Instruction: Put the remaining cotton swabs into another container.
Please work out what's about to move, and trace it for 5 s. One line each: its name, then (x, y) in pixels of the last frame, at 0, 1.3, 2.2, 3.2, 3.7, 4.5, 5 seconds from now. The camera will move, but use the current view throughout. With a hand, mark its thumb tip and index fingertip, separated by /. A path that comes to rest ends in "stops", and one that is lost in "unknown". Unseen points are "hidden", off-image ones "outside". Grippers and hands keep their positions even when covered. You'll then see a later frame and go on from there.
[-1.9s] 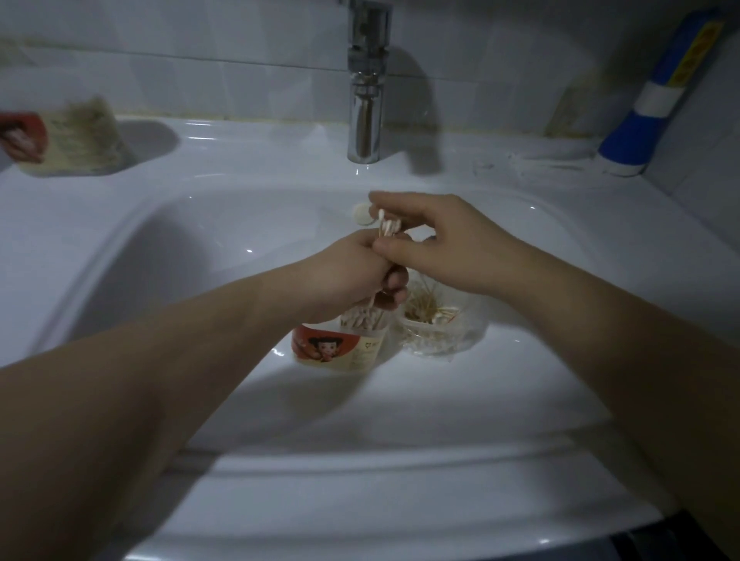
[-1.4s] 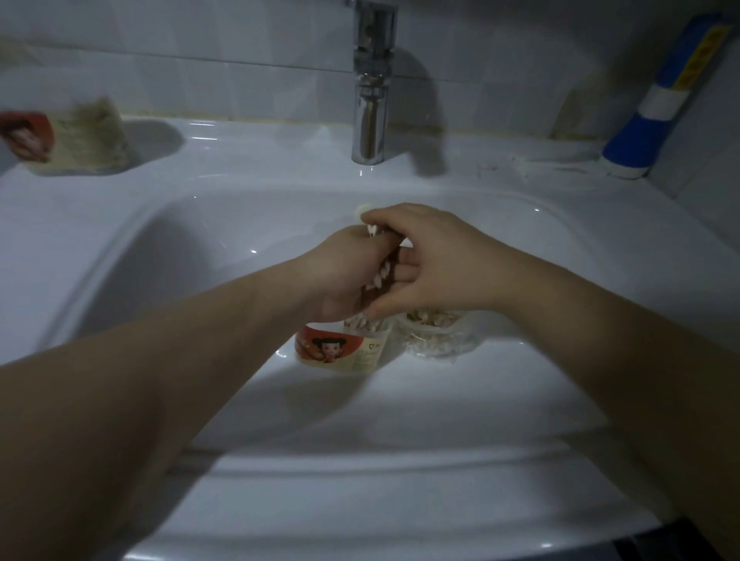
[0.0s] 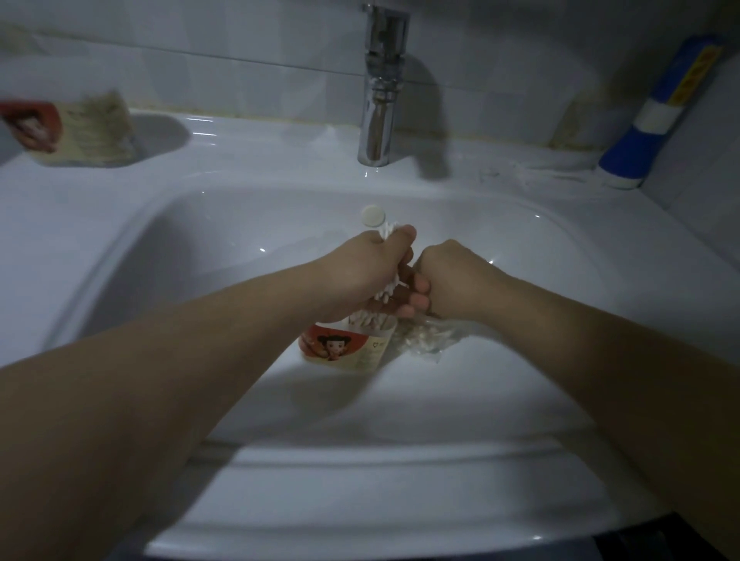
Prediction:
large bundle of cotton swabs: (388, 264) (377, 225) (374, 223) (377, 227) (392, 228) (367, 207) (372, 211)
small bunch of cotton swabs: hidden (436, 245) (431, 231) (458, 252) (425, 242) (415, 262) (419, 242)
left hand: (415, 224)/(409, 260) (391, 209)/(397, 240) (394, 200)/(403, 235) (408, 218)/(395, 251) (417, 211)/(431, 248) (384, 200)/(399, 215) (400, 200)/(405, 229)
right hand: (414, 298)/(430, 300) (432, 227)/(428, 232) (437, 204)/(435, 209) (453, 232)/(449, 242) (417, 217)/(416, 225) (409, 246)/(405, 253) (416, 224)/(411, 232)

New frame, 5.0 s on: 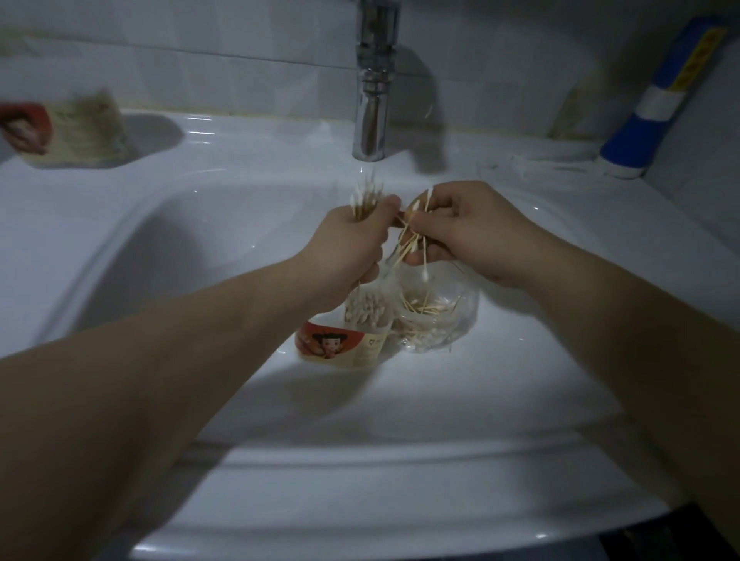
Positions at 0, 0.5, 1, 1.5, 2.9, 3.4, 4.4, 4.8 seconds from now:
large bundle of cotton swabs: (365, 206) (365, 218) (371, 208) (353, 208) (388, 234) (384, 231) (369, 216) (377, 225)
left hand: (394, 194)/(399, 224) (378, 205)/(398, 230) (395, 187)/(398, 227) (355, 179)/(363, 201) (410, 236)/(407, 258) (412, 222)/(402, 251) (393, 192)/(395, 228) (406, 212)/(406, 236)
right hand: (410, 218)/(406, 227) (405, 212)/(404, 219) (406, 208)/(399, 220) (374, 273)/(381, 288) (389, 209)/(375, 225) (398, 212)/(377, 183) (415, 288)/(424, 299) (433, 275)/(443, 283)

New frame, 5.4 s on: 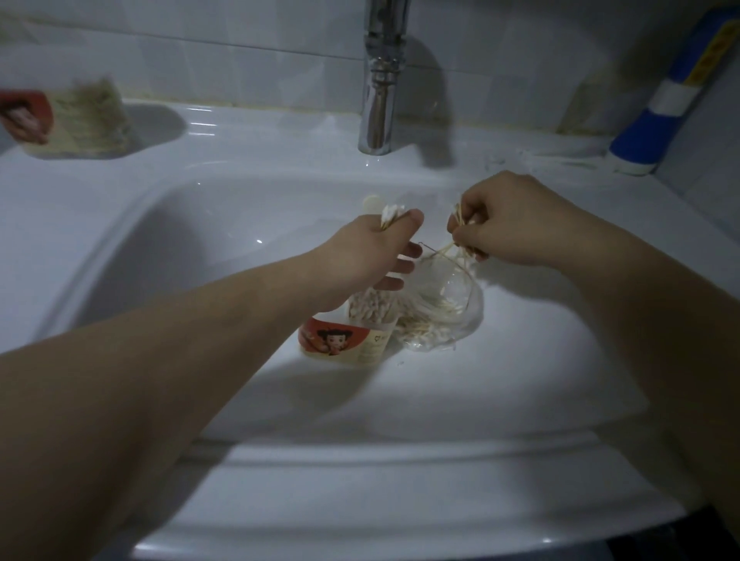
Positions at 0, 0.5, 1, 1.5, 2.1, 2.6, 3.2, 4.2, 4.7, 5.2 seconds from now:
large bundle of cotton swabs: (390, 221) (376, 233) (380, 219) (382, 221) (399, 224) (384, 247) (382, 224) (378, 249) (370, 233) (372, 222)
clear plastic swab bag: (439, 305) (439, 305) (439, 305) (439, 305) (439, 305) (439, 305) (439, 305) (435, 326) (452, 322) (433, 309)
small bunch of cotton swabs: (460, 241) (423, 231) (452, 192) (436, 225) hidden hidden hidden hidden hidden hidden
left hand: (419, 207)/(419, 228) (407, 193)/(436, 234) (407, 208)/(412, 239) (401, 225)/(423, 239) (421, 227)/(428, 249) (414, 220)/(421, 240) (410, 231)/(425, 244) (413, 223)/(407, 252) (393, 232)/(387, 249) (402, 215)/(390, 238)
right hand: (457, 232)/(458, 238) (423, 215)/(418, 211) (448, 193)/(445, 186) (434, 221)/(430, 216) (414, 207)/(403, 225) (378, 309)/(369, 203) (376, 276)/(367, 187) (417, 307)/(416, 300) (458, 304)/(455, 310) (435, 267)/(438, 282)

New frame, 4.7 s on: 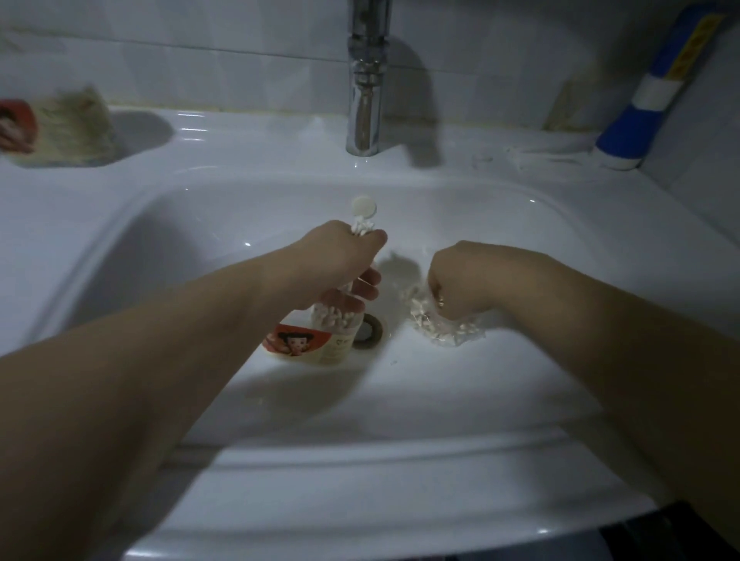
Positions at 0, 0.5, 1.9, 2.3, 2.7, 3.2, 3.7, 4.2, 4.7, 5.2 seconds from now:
large bundle of cotton swabs: (360, 234) (361, 223) (378, 210) (378, 214) (367, 209) (378, 221) (340, 196) (352, 203) (365, 210) (372, 220)
clear plastic swab bag: (443, 320) (422, 308) (431, 317) (431, 317) (431, 317) (431, 317) (431, 317) (426, 320) (407, 316) (399, 320)
left hand: (382, 232)/(377, 249) (391, 215)/(380, 238) (415, 206)/(419, 235) (401, 224)/(401, 244) (396, 183)/(405, 205) (409, 207)/(422, 215) (372, 189)/(370, 196) (379, 183)/(379, 203) (390, 194)/(391, 213) (401, 208)/(397, 230)
right hand: (449, 303)/(447, 308) (426, 266)/(429, 280) (415, 196)/(393, 186) (378, 198)/(365, 203) (369, 262)/(372, 148) (365, 269)/(362, 165) (403, 252)/(408, 272) (426, 282)/(415, 299) (401, 301)/(416, 309) (390, 314)/(403, 313)

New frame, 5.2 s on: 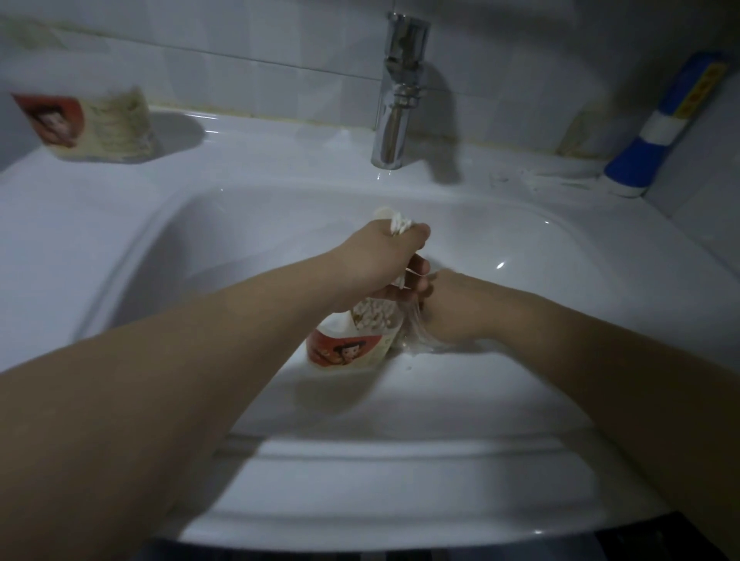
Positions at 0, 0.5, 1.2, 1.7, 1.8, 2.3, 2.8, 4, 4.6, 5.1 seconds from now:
large bundle of cotton swabs: (399, 231) (406, 240) (403, 238) (398, 253) (398, 253) (404, 259) (400, 257) (405, 234) (408, 242) (409, 245)
clear plastic swab bag: (419, 327) (423, 334) (436, 330) (446, 326) (447, 323) (442, 337) (446, 325) (464, 317) stops
small bunch of cotton swabs: hidden hidden hidden (432, 288) (436, 281) (434, 284) (432, 288) (448, 242) (445, 249) hidden
left hand: (428, 222)/(422, 242) (431, 239)/(427, 259) (434, 259)/(409, 276) (400, 283)/(391, 285) (403, 280)/(391, 282) (408, 289)/(396, 290) (401, 288)/(393, 290) (436, 235)/(443, 257) (437, 258)/(438, 268) (428, 255)/(435, 266)
right hand: (407, 321)/(417, 321) (393, 331)/(417, 333) (430, 294)/(441, 305) (441, 291)/(459, 301) (439, 283)/(454, 292) (424, 327)/(418, 322) (432, 298)/(433, 306) (439, 253)/(437, 258) (428, 235)/(425, 250) (439, 238)/(436, 230)

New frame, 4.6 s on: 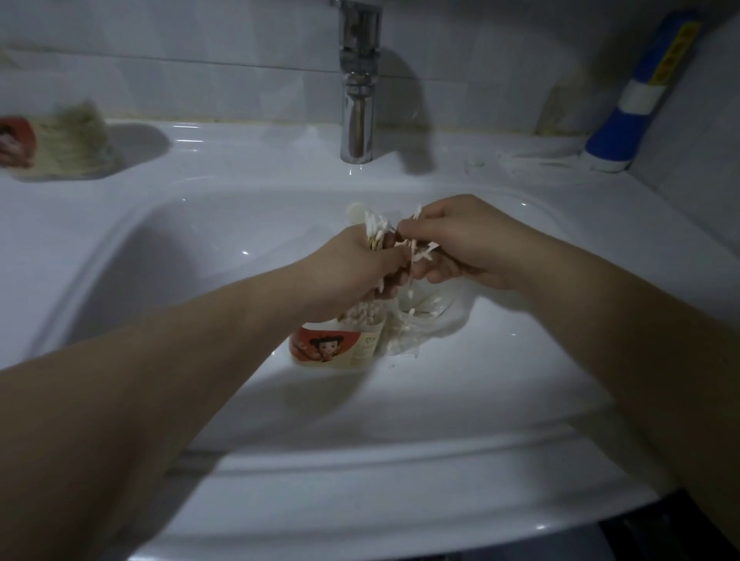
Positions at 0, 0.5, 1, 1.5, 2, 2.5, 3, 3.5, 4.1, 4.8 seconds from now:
large bundle of cotton swabs: (377, 237) (380, 240) (374, 245) (365, 233) (378, 240) (366, 244) (368, 240) (357, 237) (368, 242) (374, 246)
clear plastic swab bag: (423, 310) (423, 310) (423, 310) (423, 310) (423, 310) (423, 310) (423, 310) (423, 310) (410, 335) (417, 325)
left hand: (409, 251)/(409, 262) (400, 249)/(407, 259) (400, 232)/(404, 252) (381, 220)/(387, 234) (410, 243)/(408, 259) (397, 230)/(413, 237) (397, 229)/(400, 242) (388, 217)/(384, 238) (402, 235)/(402, 251) (401, 249)/(398, 259)
right hand: (398, 228)/(397, 244) (411, 230)/(407, 222) (405, 246)/(400, 237) (403, 248)/(397, 253) (406, 220)/(398, 217) (365, 289)/(359, 212) (363, 290)/(361, 188) (403, 310)/(401, 311) (397, 314)/(404, 313) (410, 290)/(419, 304)

